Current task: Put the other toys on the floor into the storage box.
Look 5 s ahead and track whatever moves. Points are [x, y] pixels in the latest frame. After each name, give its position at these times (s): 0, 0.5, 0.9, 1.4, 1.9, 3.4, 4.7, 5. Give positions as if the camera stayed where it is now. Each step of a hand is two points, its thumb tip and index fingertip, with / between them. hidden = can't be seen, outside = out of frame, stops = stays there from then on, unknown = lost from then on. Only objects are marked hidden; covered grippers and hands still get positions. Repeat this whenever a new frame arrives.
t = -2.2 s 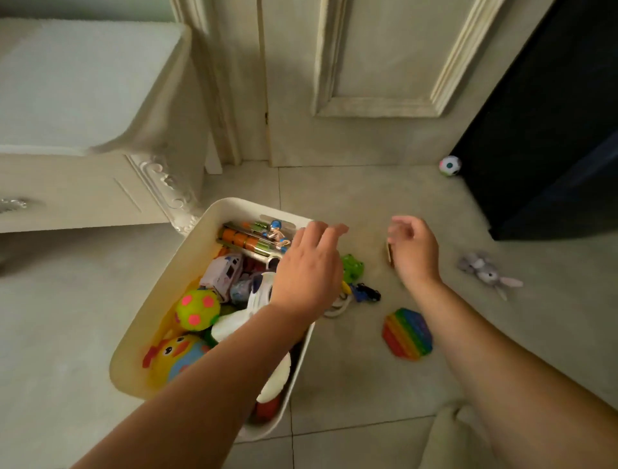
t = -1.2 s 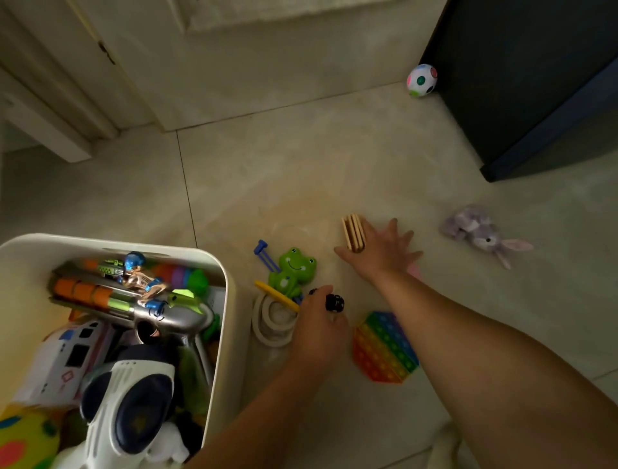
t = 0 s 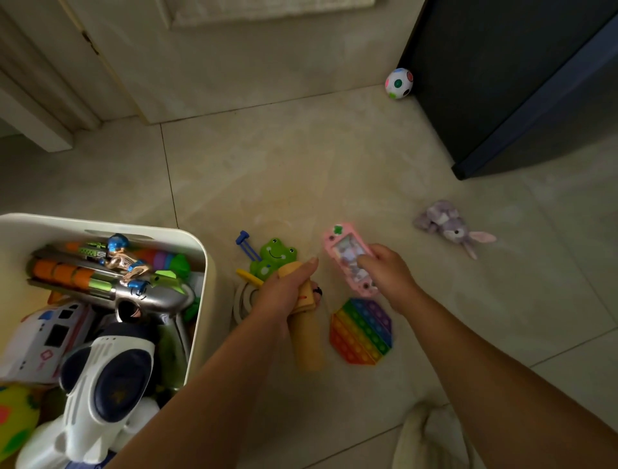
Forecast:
pink handheld water game: [351, 259] [319, 298] [306, 318] outside outside [68, 275] hidden outside
wooden clapper toy: [302, 311] [290, 338] [259, 369] outside outside [43, 289] hidden [63, 299]
rainbow pop-it toy: [361, 331] [364, 337] [361, 345] [100, 370] [134, 461] [122, 424] stops
left hand: [319, 259]/[314, 273] [313, 281]/[305, 283] [291, 296]/[288, 295] outside outside [23, 293]/[0, 247] outside [217, 290]/[253, 253]
right hand: [359, 260]/[353, 258] [357, 298]/[381, 281] [343, 319]/[355, 311] [135, 299]/[89, 268] [103, 395]/[127, 348] [60, 280]/[78, 240] [141, 300]/[110, 277] [323, 290]/[316, 267]

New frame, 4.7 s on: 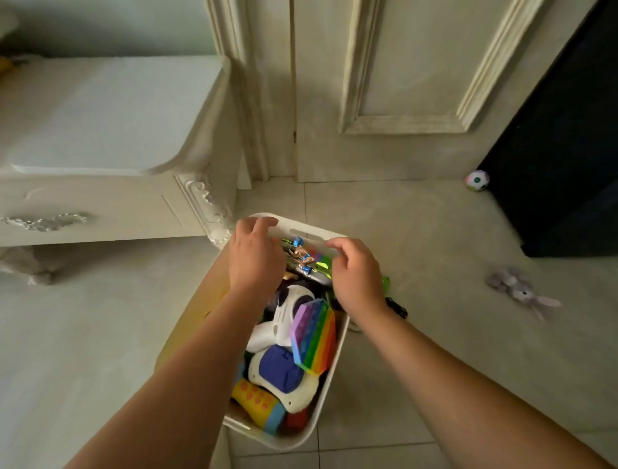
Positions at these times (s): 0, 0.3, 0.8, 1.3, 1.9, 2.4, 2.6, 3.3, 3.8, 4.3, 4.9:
green frog toy with yellow base: [384, 285] [384, 285] [384, 285] [387, 284] [421, 244] [330, 221] [265, 254] [244, 337] [235, 380] [247, 359] [247, 359]
white spiral toy: [363, 315] [363, 315] [369, 319] [375, 323] [389, 249] [296, 244] [227, 293] [173, 330] [207, 324] [242, 369] [265, 391]
small blue and black toy: [397, 308] [397, 308] [384, 305] [390, 307] [415, 294] [333, 284] [284, 296] [276, 354] [277, 425] stops
left hand: [273, 240]/[280, 219] [378, 263]/[397, 250] unknown
right hand: [349, 255]/[335, 243] [419, 297]/[412, 284] [374, 305]/[387, 300] [376, 314]/[382, 307] [401, 281]/[400, 266] [309, 274]/[313, 252] [262, 311]/[268, 284] [269, 384]/[266, 348] [258, 399]/[264, 379] [261, 348]/[255, 334] [290, 360]/[290, 343]

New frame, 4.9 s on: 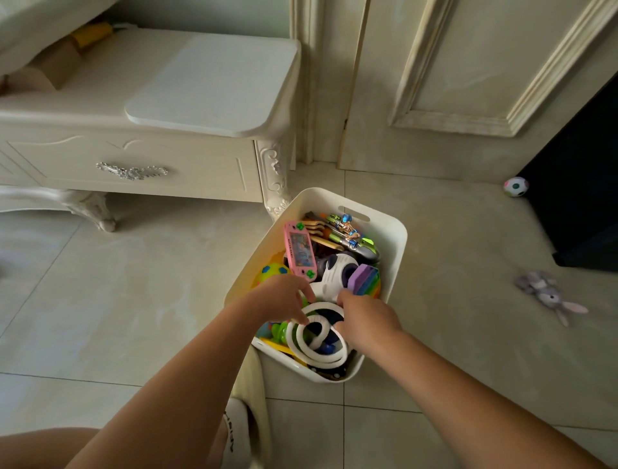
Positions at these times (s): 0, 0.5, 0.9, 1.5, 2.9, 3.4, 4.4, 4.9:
white storage box: [319, 285] [319, 285] [319, 285] [319, 285] [319, 285] [319, 285] [314, 293] [388, 267]
purple plush bunny: [547, 294] [547, 294] [547, 294] [541, 286] [336, 235] [266, 316] [373, 201] [373, 201]
left hand: [309, 320]/[313, 301] [371, 257]/[370, 260] [468, 263]/[480, 261] [486, 279]/[486, 275] [345, 233]/[326, 222] [271, 285]/[246, 298] [247, 265]/[251, 261] [365, 207]/[364, 191]
right hand: [341, 313]/[340, 300] [363, 280]/[356, 275] [506, 282]/[495, 275] [527, 290]/[537, 281] [330, 258]/[338, 235] [264, 309]/[258, 301] [392, 272]/[385, 265] [463, 288]/[466, 285]

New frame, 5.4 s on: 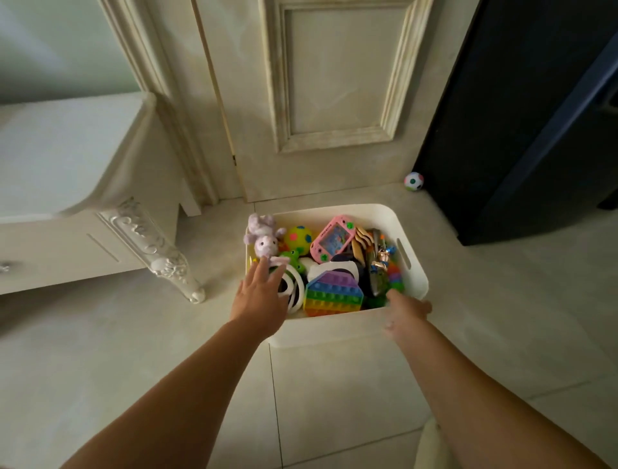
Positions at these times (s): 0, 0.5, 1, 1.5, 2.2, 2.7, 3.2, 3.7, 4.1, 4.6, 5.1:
white ball with colored spots: [413, 181] [413, 181] [413, 181] [413, 180] [405, 189] [404, 215] [399, 187] [386, 279] [399, 281] [391, 296] [390, 295]
left hand: [286, 291]/[284, 260] [358, 219]/[357, 198] [385, 184]/[382, 177] [368, 213]/[366, 200] [373, 213]/[371, 196] [375, 202]/[374, 186] [359, 199]/[361, 186] [331, 282]/[326, 249] [384, 299]/[384, 268] [378, 293]/[379, 262] [252, 235]/[258, 215]
right hand: [387, 296]/[413, 304] [422, 220]/[426, 214] [399, 204]/[403, 193] [401, 203]/[406, 176] [396, 200]/[401, 184] [396, 221]/[403, 207] [385, 190]/[395, 173] [396, 297]/[375, 270] [407, 294]/[388, 270] [399, 295]/[399, 292] [293, 229]/[292, 222]

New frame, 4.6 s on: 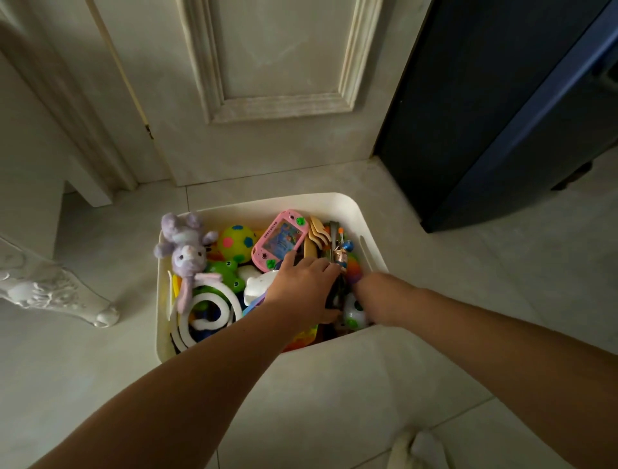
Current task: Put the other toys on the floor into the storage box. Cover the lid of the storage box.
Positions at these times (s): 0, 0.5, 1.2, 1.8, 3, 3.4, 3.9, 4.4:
purple plush bunny: [186, 251] [187, 252] [182, 246] [377, 298] [334, 338] [334, 338] hidden hidden
left hand: [340, 312]/[340, 269] [166, 244]/[175, 215] [175, 250]/[181, 222] [299, 306]/[307, 268] [215, 274]/[220, 235] [78, 279]/[96, 246] outside outside
right hand: [366, 311]/[365, 306] [225, 235]/[223, 224] [179, 271]/[182, 241] [358, 296]/[371, 296] [290, 244]/[292, 248] [203, 222]/[196, 226] outside [101, 158]/[105, 165]

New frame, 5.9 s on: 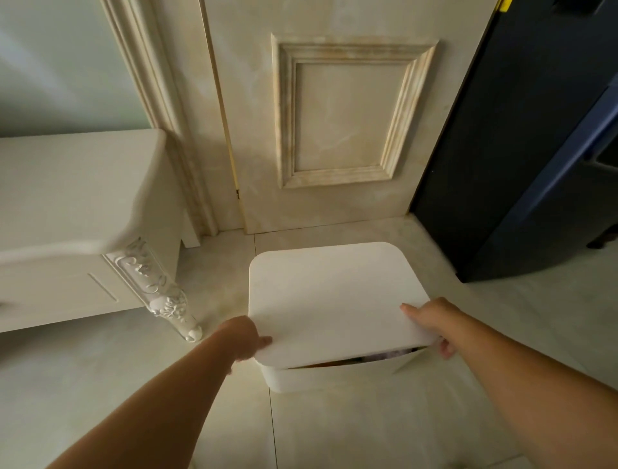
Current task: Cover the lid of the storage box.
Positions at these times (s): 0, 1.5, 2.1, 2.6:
white storage box: [338, 372] [305, 280] [305, 259] [303, 260]
white box lid: [338, 302] [301, 235] [301, 218] [301, 216]
left hand: [272, 335]/[249, 335] [256, 265]/[248, 265] [256, 240]/[247, 245] [252, 233]/[237, 249]
right hand: [402, 306]/[435, 313] [358, 246]/[372, 233] [354, 228]/[367, 218] [358, 225]/[369, 224]

